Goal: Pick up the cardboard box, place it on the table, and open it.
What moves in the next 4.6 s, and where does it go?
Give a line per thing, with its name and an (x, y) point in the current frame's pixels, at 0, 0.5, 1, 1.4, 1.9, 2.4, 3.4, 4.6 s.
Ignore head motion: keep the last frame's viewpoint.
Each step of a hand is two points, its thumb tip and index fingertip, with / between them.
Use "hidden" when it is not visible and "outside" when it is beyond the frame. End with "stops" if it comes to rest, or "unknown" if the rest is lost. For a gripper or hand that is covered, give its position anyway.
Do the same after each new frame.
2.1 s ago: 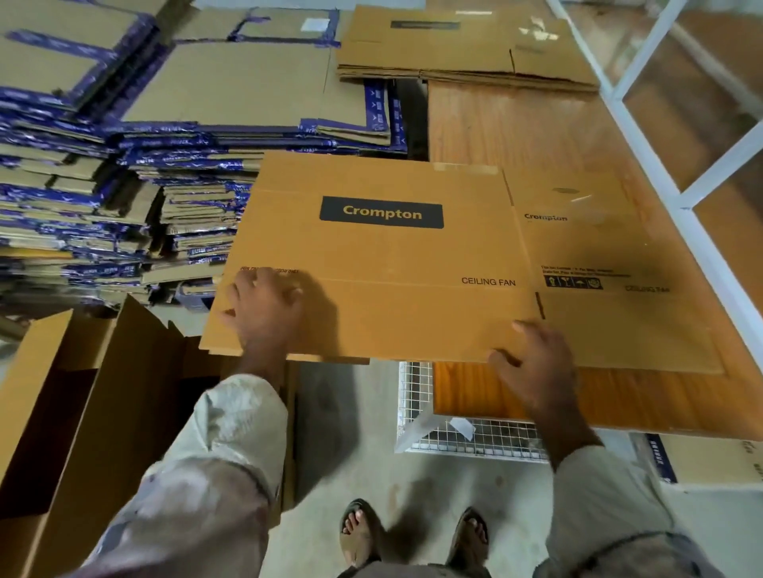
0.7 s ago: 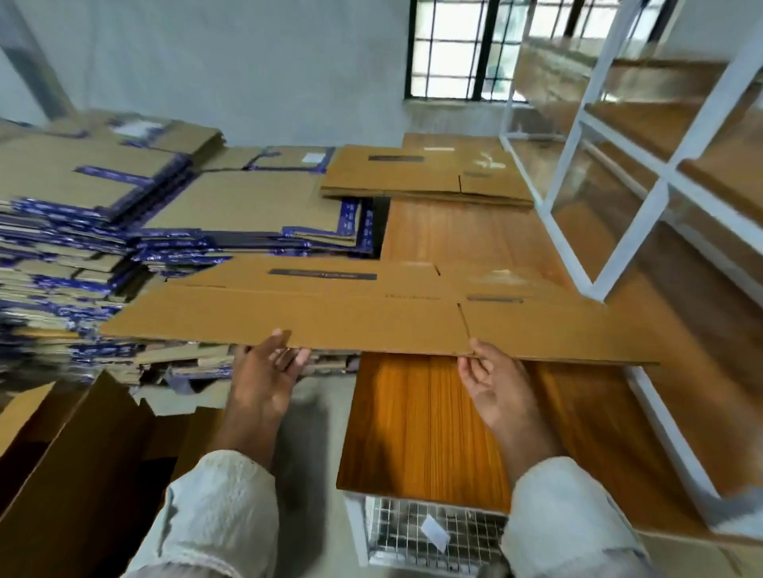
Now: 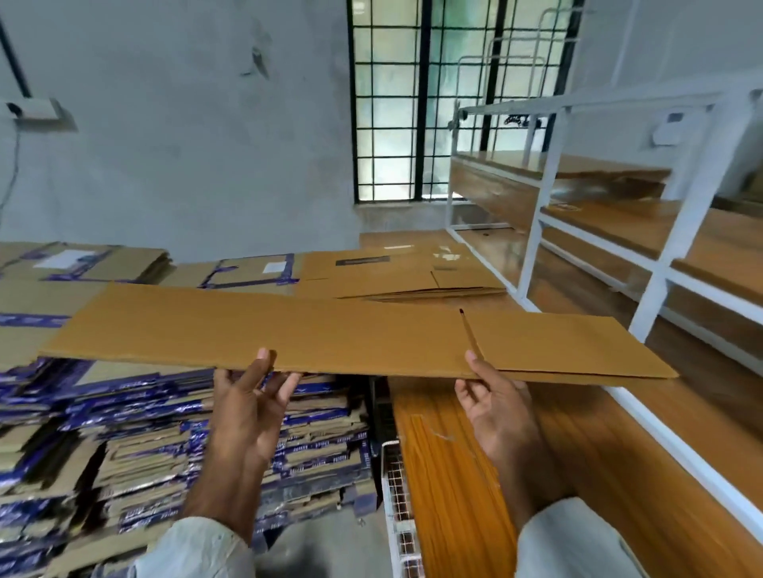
flattened Crompton cardboard box: (364, 334) (327, 271) (349, 227) (375, 220) (390, 262) stops
left hand: (275, 361)/(258, 351) (245, 290)/(211, 292) (304, 236)/(289, 236) (336, 234)/(331, 237) (360, 288)/(363, 291) (358, 291)/(359, 294) (357, 260)/(353, 252) (390, 539)/(374, 476)
right hand: (462, 359)/(481, 362) (413, 287)/(426, 282) (405, 230)/(416, 232) (419, 228)/(423, 230) (432, 282)/(433, 289) (432, 281)/(434, 290) (379, 264)/(396, 254) (429, 544)/(471, 468)

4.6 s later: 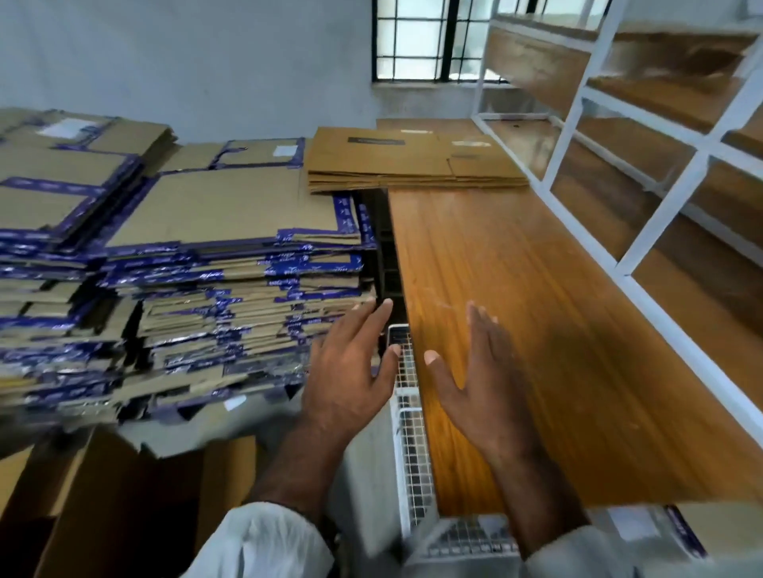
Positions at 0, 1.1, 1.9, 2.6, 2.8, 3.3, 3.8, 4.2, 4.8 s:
brown Crompton carton with flaps: (54, 512) (54, 512) outside outside outside (135, 446) (358, 290) (491, 299) (526, 320)
left hand: (396, 343)/(385, 303) outside outside outside outside outside outside/(102, 459) (620, 510)/(456, 418) (680, 467)/(587, 415)
right hand: (429, 351)/(473, 300) outside outside outside outside outside outside/(354, 483) (702, 568)/(687, 410) outside/(716, 387)

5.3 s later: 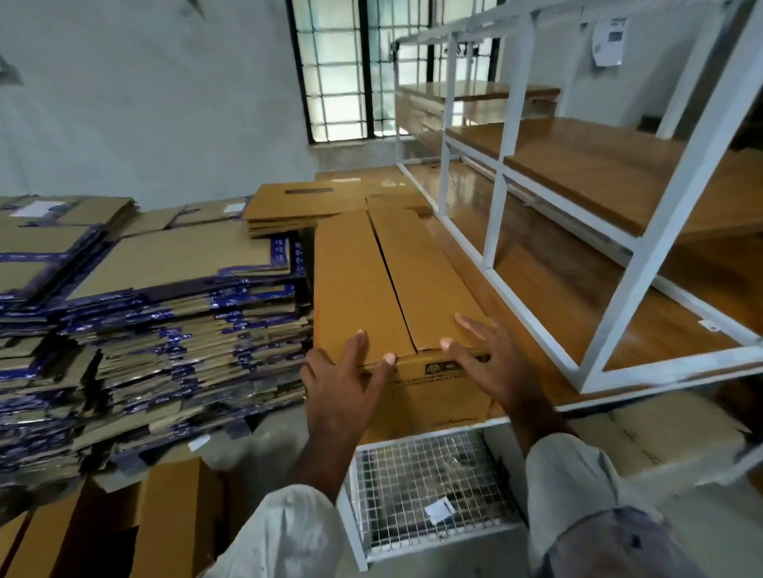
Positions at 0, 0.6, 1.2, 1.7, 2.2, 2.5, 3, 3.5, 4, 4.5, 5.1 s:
brown Crompton carton with flaps: (396, 310) (434, 309) (436, 297) (413, 292) (385, 301) (393, 305) (399, 302) (417, 311) stops
left hand: (389, 356)/(362, 333) (416, 350)/(387, 318) (419, 348)/(376, 322) (373, 386)/(339, 383) (374, 383)/(284, 366) (383, 393)/(316, 357) (398, 388)/(366, 362) (427, 455)/(437, 449) (398, 395)/(402, 402) (425, 334)/(394, 315) (435, 340)/(396, 318)
right hand: (442, 342)/(456, 313) (487, 331)/(495, 304) (498, 336)/(504, 298) (391, 336)/(370, 282) (359, 382)/(332, 321) (451, 327)/(497, 294) (449, 333)/(465, 294) (430, 392)/(405, 346) (414, 367)/(392, 333) (415, 321)/(407, 302) (408, 311)/(405, 302)

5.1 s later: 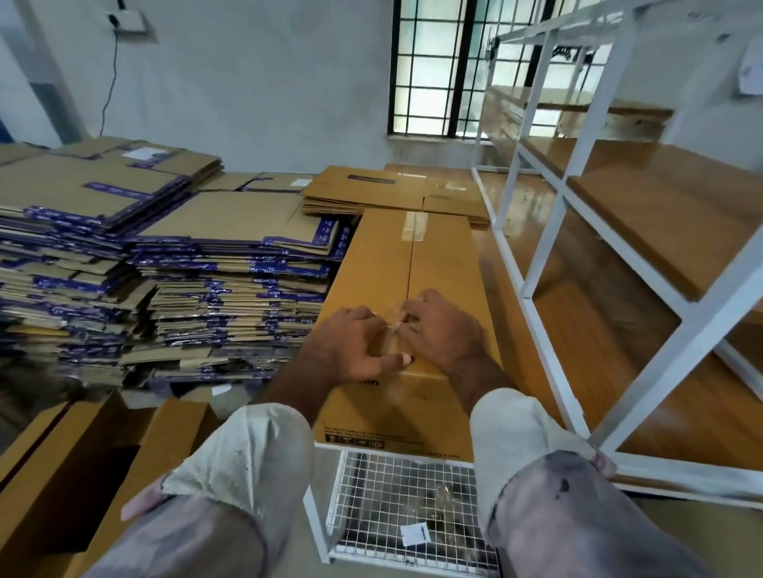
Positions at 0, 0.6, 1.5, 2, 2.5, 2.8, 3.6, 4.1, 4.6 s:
brown Crompton carton with flaps: (405, 322) (394, 309) (383, 309) (383, 312) (399, 320) (412, 322) (348, 313) (316, 304) (318, 303)
left hand: (409, 360)/(385, 325) (405, 373)/(387, 322) (384, 348)/(403, 331) (396, 372)/(402, 339) (373, 392)/(399, 328) (368, 311)/(350, 299) (324, 291)/(321, 277) (319, 289)/(313, 267) (290, 332)/(305, 281)
right hand: (397, 322)/(399, 312) (404, 323)/(396, 326) (377, 429)/(380, 421) (396, 364)/(414, 347) (428, 329)/(455, 323) (449, 315)/(475, 298) (304, 372)/(305, 340) (306, 300)/(308, 301) (352, 259)/(357, 248)

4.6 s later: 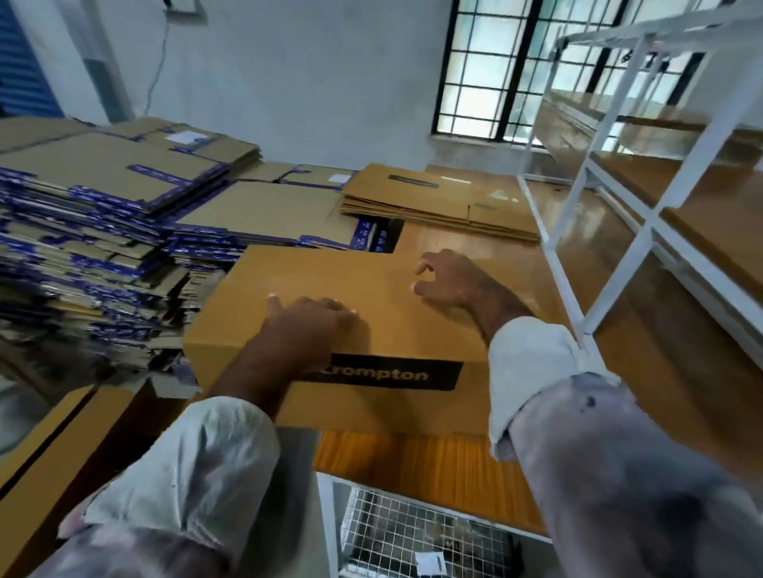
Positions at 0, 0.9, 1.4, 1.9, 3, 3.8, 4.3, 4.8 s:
brown Crompton carton with flaps: (370, 334) (417, 355) (450, 370) (439, 364) (446, 341) (446, 344) (443, 337) (445, 334)
left hand: (339, 366)/(357, 308) (388, 286)/(345, 273) (418, 322)/(415, 306) (436, 381)/(437, 360) (458, 414)/(428, 360) (453, 385)/(462, 357) (444, 396)/(456, 353) (440, 405)/(447, 354)
right hand: (412, 286)/(416, 273) (455, 286)/(465, 282) (512, 362)/(526, 350) (455, 376)/(457, 350) (462, 341)/(463, 327) (451, 466)/(448, 461) (440, 482)/(447, 459) (463, 407)/(476, 394)

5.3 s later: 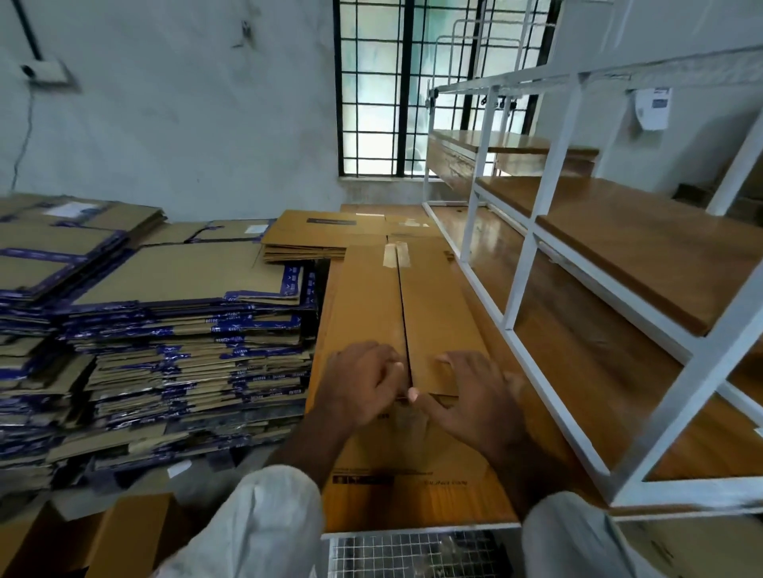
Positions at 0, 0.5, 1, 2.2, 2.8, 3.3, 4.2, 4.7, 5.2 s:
brown Crompton carton with flaps: (403, 352) (422, 354) (440, 350) (406, 348) (384, 333) (384, 352) (358, 353) (306, 340) (313, 344)
left hand: (398, 362)/(399, 363) (421, 357)/(406, 329) (424, 379)/(415, 354) (288, 373)/(311, 406) (320, 338)/(308, 329) (386, 393)/(390, 387) (345, 381)/(326, 401) (363, 365)/(349, 376) (329, 367)/(301, 385)
right hand: (414, 389)/(437, 359) (492, 341)/(491, 337) (522, 360)/(521, 360) (502, 382)/(506, 399) (393, 320)/(409, 315) (404, 451)/(414, 421) (435, 381)/(460, 364) (327, 432)/(340, 409) (352, 364)/(361, 350)

